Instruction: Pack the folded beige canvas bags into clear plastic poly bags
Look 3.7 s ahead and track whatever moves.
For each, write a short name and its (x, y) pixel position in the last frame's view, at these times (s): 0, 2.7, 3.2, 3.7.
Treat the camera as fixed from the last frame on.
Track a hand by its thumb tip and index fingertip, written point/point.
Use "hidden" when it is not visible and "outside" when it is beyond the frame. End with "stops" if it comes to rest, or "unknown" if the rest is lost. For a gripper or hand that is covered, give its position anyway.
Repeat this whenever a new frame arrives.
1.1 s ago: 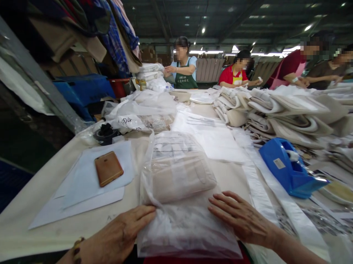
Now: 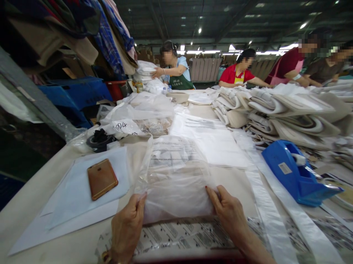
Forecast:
right hand: (209, 189)/(215, 202) (348, 205)/(339, 213) (261, 207)/(262, 212) (194, 174)/(199, 168)

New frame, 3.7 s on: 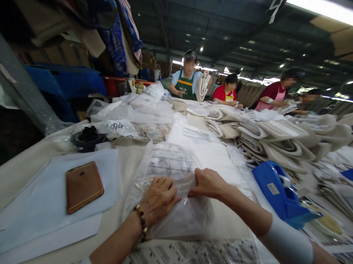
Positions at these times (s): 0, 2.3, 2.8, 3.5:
right hand: (192, 189)/(197, 182) (301, 224)/(301, 231) (144, 199)/(146, 201) (203, 176)/(202, 174)

